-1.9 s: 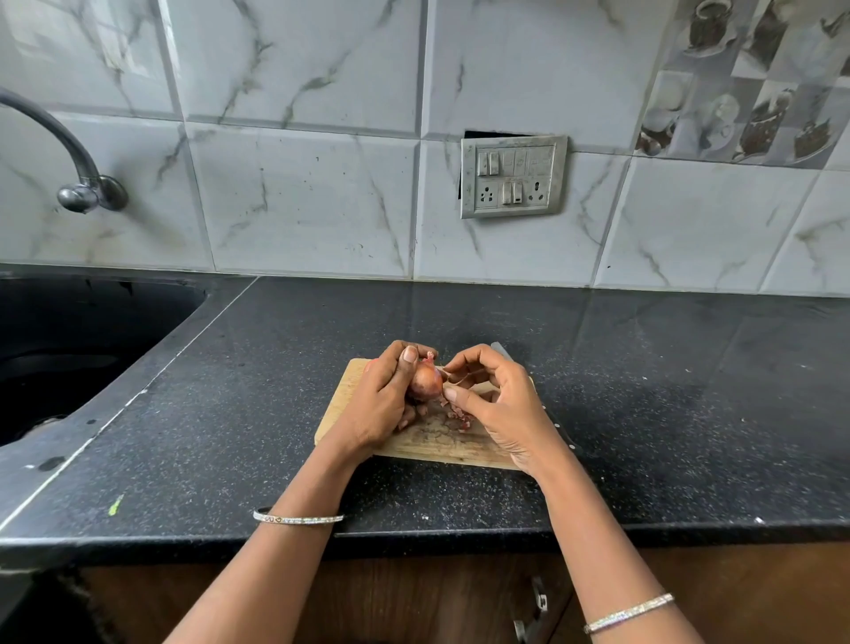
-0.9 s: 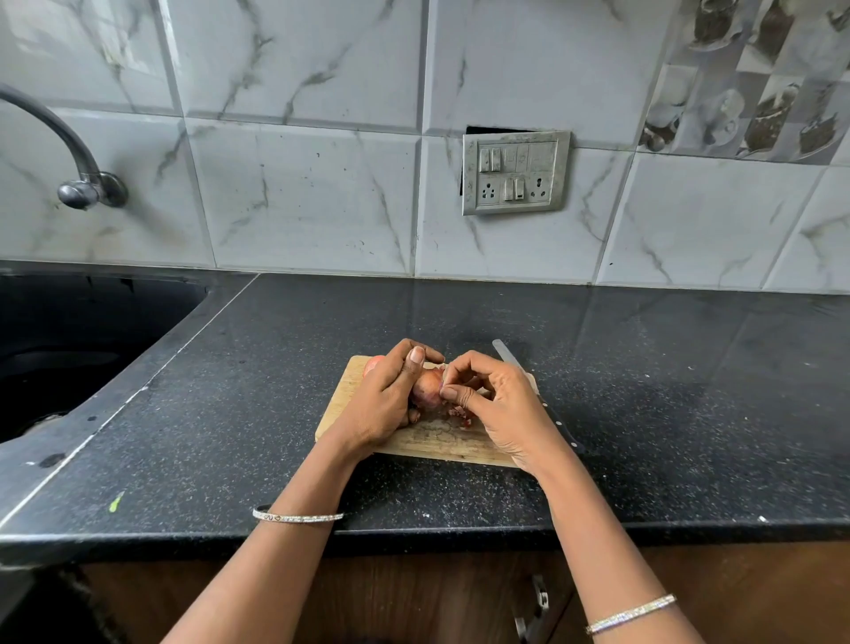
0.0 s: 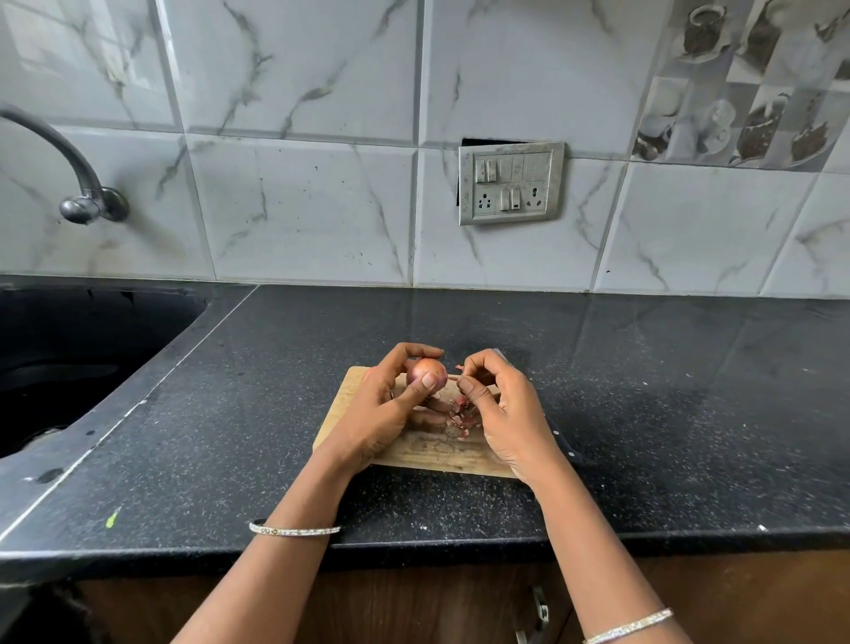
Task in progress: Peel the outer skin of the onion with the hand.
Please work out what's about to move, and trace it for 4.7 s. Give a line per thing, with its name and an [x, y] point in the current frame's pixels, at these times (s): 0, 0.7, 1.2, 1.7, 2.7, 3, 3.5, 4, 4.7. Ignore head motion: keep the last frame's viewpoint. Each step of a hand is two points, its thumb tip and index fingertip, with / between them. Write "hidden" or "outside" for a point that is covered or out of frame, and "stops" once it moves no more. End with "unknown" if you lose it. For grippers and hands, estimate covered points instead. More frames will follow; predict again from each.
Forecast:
left hand: [436, 375]/[440, 353] [453, 405]/[428, 372] [449, 398]/[427, 373] [443, 389]/[434, 358] [447, 405]/[429, 364] [452, 408]/[433, 367] [450, 405]/[432, 367] [451, 401]/[431, 364] [451, 395]/[441, 368]

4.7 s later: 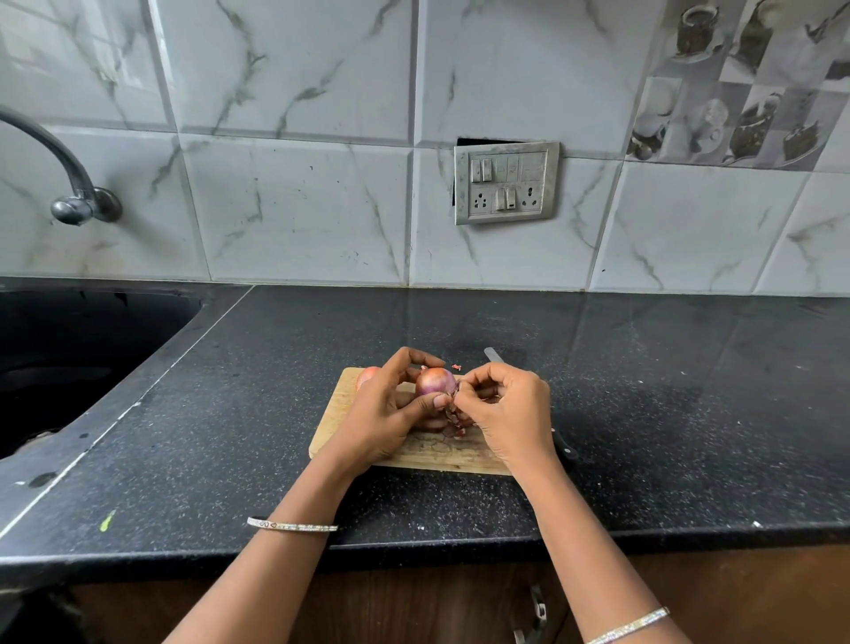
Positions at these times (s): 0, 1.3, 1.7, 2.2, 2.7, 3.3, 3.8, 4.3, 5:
left hand: [448, 395]/[438, 368] [444, 404]/[431, 354] [442, 410]/[433, 372] [444, 411]/[430, 372] [446, 415]/[438, 372] [453, 416]/[440, 372] [448, 415]/[430, 370] [441, 417]/[419, 372] [447, 420]/[424, 372]
right hand: [459, 392]/[458, 391] [460, 375]/[455, 381] [445, 380]/[443, 382] [471, 390]/[461, 373] [450, 386]/[446, 383] [460, 388]/[464, 392] [477, 382]/[476, 387] [432, 386]/[444, 382] [463, 379]/[464, 382]

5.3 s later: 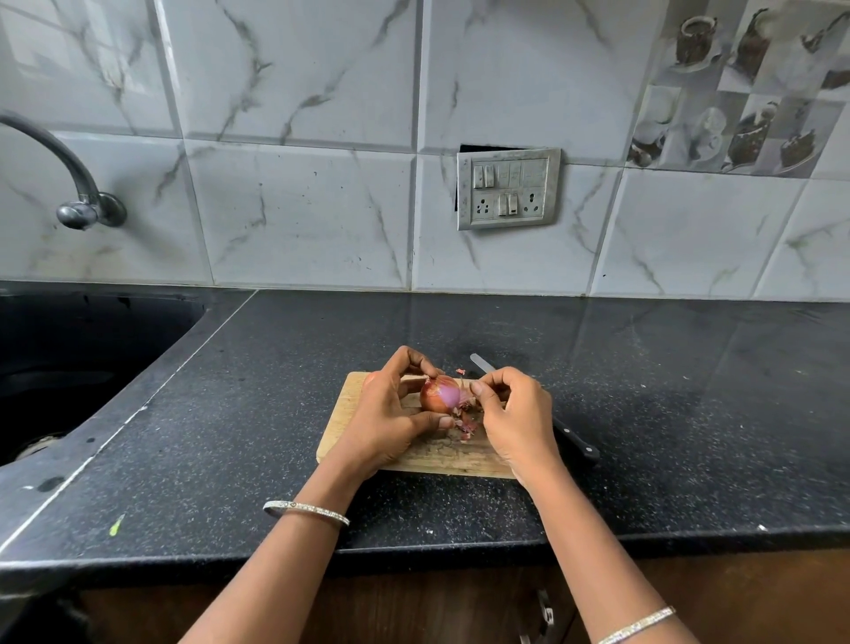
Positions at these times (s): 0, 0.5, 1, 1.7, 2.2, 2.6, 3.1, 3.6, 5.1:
left hand: [452, 423]/[431, 377] [452, 412]/[432, 370] [449, 428]/[442, 380] [450, 429]/[438, 382] [447, 418]/[447, 367] [442, 417]/[438, 376] [462, 422]/[447, 374] [453, 425]/[439, 375] [423, 379]/[446, 376]
right hand: [477, 382]/[477, 386] [492, 381]/[490, 365] [453, 384]/[455, 386] [489, 380]/[485, 385] [474, 370]/[474, 353] [446, 389]/[449, 371] [464, 389]/[460, 389] [473, 390]/[461, 380] [438, 399]/[447, 380]

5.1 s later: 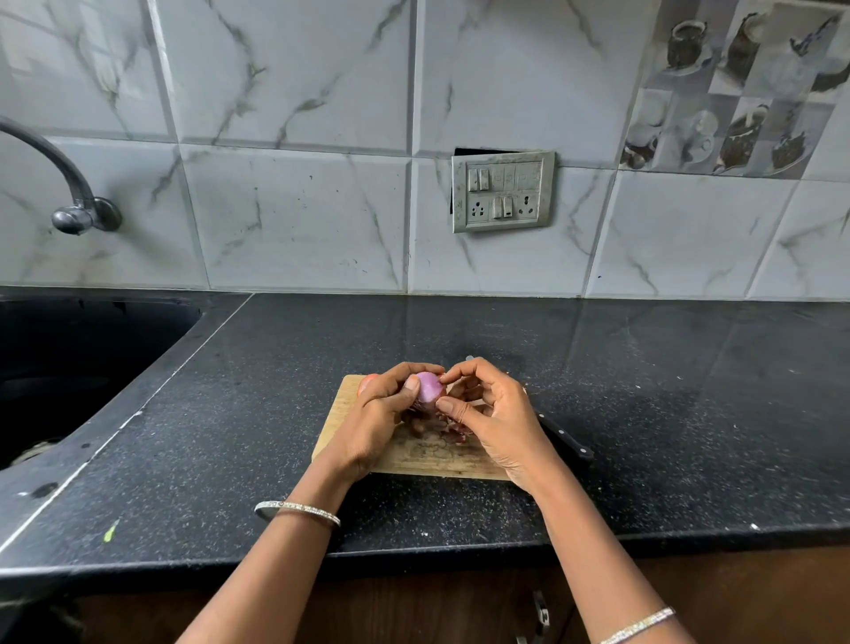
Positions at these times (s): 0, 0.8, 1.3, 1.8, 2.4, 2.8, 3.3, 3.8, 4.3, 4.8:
left hand: [418, 382]/[441, 378] [413, 376]/[440, 386] [417, 376]/[441, 387] [420, 373]/[425, 368] [420, 376]/[420, 372] [437, 384]/[420, 375] [427, 372]/[439, 360] [430, 379]/[440, 365] [413, 371]/[436, 374] [424, 369]/[438, 379]
right hand: [433, 402]/[442, 383] [430, 407]/[444, 393] [435, 399]/[441, 404] [433, 399]/[439, 406] [436, 414]/[447, 417] [430, 406]/[448, 378] [434, 410]/[450, 411] [435, 391]/[442, 367] [434, 420]/[441, 414] [437, 405]/[441, 375]

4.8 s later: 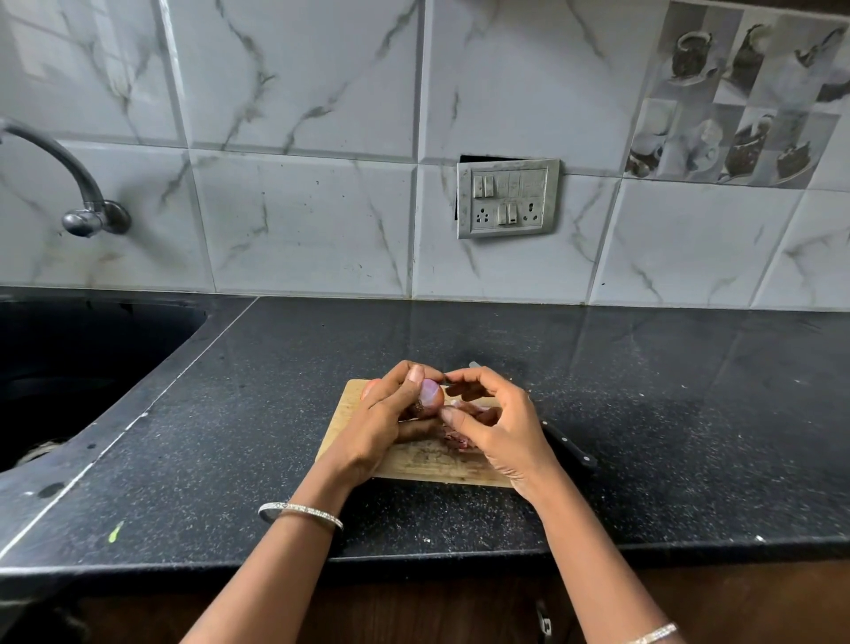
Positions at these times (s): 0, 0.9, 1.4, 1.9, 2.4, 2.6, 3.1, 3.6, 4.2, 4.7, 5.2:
small red onion: [426, 397] [430, 400] [430, 399] [429, 396] [436, 402] [435, 402] [425, 400] [430, 409] [426, 404] [424, 404] [435, 412]
left hand: [428, 374]/[441, 385] [428, 387]/[449, 387] [437, 395]/[444, 386] [443, 401]/[437, 382] [435, 385]/[427, 378] [429, 382]/[425, 376] [415, 378]/[432, 384] [421, 385]/[442, 399] [421, 379]/[435, 390] [425, 376]/[428, 392] [436, 387]/[433, 400]
right hand: [441, 411]/[444, 381] [442, 402]/[450, 396] [444, 404]/[447, 406] [441, 417]/[442, 418] [462, 394]/[470, 390] [462, 400]/[458, 391] [472, 407]/[456, 397] [440, 411]/[448, 403] [436, 412]/[442, 416] [432, 421]/[442, 427] [446, 404]/[450, 397]

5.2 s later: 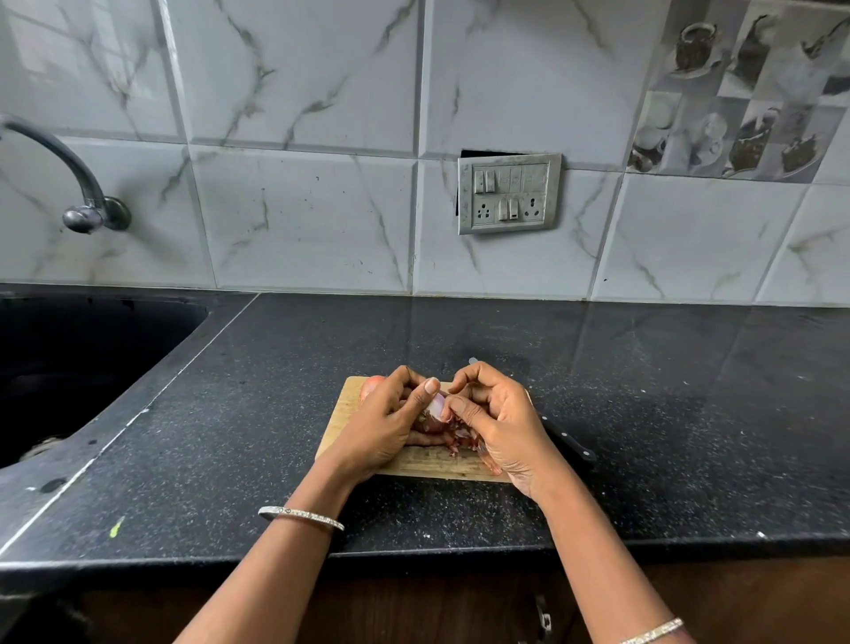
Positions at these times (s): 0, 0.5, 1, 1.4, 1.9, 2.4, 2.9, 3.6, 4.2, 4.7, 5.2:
left hand: [436, 383]/[434, 396] [417, 368]/[437, 389] [431, 381]/[450, 400] [435, 377]/[446, 410] [434, 381]/[449, 385] [439, 393]/[439, 381] [434, 390]/[445, 380] [434, 386]/[440, 383] [429, 384]/[434, 379] [418, 378]/[425, 378] [428, 377]/[435, 383]
right hand: [446, 400]/[451, 393] [469, 399]/[456, 386] [442, 415]/[446, 395] [440, 410]/[447, 403] [454, 393]/[464, 396] [466, 393]/[469, 391] [440, 408]/[456, 393] [438, 414]/[454, 394] [445, 405]/[457, 407] [448, 405]/[460, 410] [440, 414]/[451, 401]

